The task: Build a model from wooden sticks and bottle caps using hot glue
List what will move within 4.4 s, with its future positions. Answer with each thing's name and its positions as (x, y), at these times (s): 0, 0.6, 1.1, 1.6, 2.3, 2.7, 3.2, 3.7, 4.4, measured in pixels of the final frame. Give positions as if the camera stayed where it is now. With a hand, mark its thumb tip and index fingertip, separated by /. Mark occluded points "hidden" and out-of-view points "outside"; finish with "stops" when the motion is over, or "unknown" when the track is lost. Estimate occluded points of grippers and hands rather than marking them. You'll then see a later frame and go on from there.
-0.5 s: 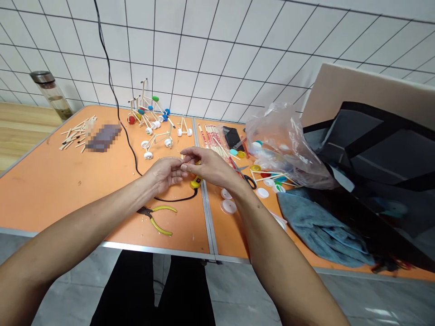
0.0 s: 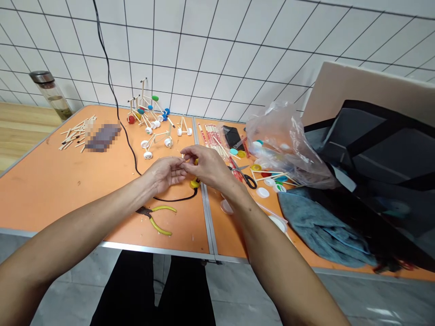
yellow hot glue gun: (195, 181) (195, 181) (195, 181) (195, 181) (195, 164) (197, 158) (189, 161) (179, 162) (204, 150)
short wooden stick: (182, 158) (179, 157) (171, 169) (158, 174) (162, 167) (163, 167) (168, 172) (164, 174) (136, 195)
yellow-handled pliers: (154, 216) (154, 216) (154, 216) (154, 216) (154, 216) (154, 216) (154, 216) (154, 216) (139, 237)
left hand: (183, 162)/(184, 160) (180, 156)/(179, 153) (171, 165)/(172, 164) (158, 172)/(155, 170) (164, 173)/(163, 161) (167, 173)/(164, 163) (169, 180)/(171, 173) (164, 182)/(170, 175) (145, 204)/(140, 190)
right hand: (183, 163)/(178, 155) (181, 162)/(174, 153) (170, 170)/(164, 166) (202, 174)/(199, 171) (195, 176)/(197, 166) (199, 172)/(201, 165) (196, 170)/(206, 168) (183, 181)/(189, 166) (187, 164)/(199, 167)

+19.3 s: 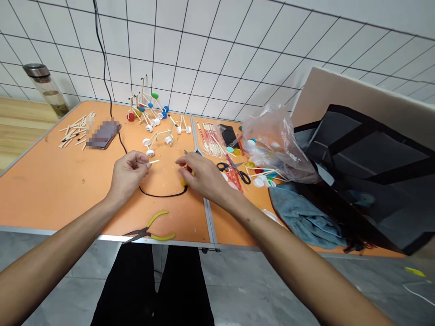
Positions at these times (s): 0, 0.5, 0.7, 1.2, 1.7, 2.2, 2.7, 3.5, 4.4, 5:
short wooden stick: (154, 162) (156, 164) (160, 162) (164, 150) (160, 145) stops
left hand: (150, 165)/(147, 162) (154, 167)/(149, 163) (150, 165)/(145, 157) (140, 143)/(136, 138) (144, 115)/(147, 124) (153, 117)/(151, 130) stops
right hand: (182, 167)/(174, 164) (162, 163)/(158, 166) (166, 162)/(162, 166) (170, 152)/(165, 154) (166, 146)/(163, 149) (164, 145)/(161, 148) (161, 144)/(160, 147) stops

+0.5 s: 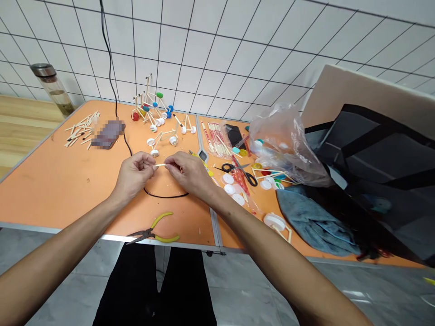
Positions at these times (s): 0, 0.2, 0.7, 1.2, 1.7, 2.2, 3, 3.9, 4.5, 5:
short wooden stick: (160, 165) (164, 163) (168, 150) (164, 145) stops
left hand: (159, 168)/(153, 163) (155, 166)/(150, 157) (144, 143)/(141, 138) (148, 114)/(151, 124) (157, 116)/(156, 130) (161, 116)/(156, 131) stops
right hand: (166, 163)/(162, 167) (171, 162)/(166, 167) (174, 152)/(170, 154) (170, 146)/(167, 149) (168, 145)/(165, 148) (165, 144)/(164, 147) stops

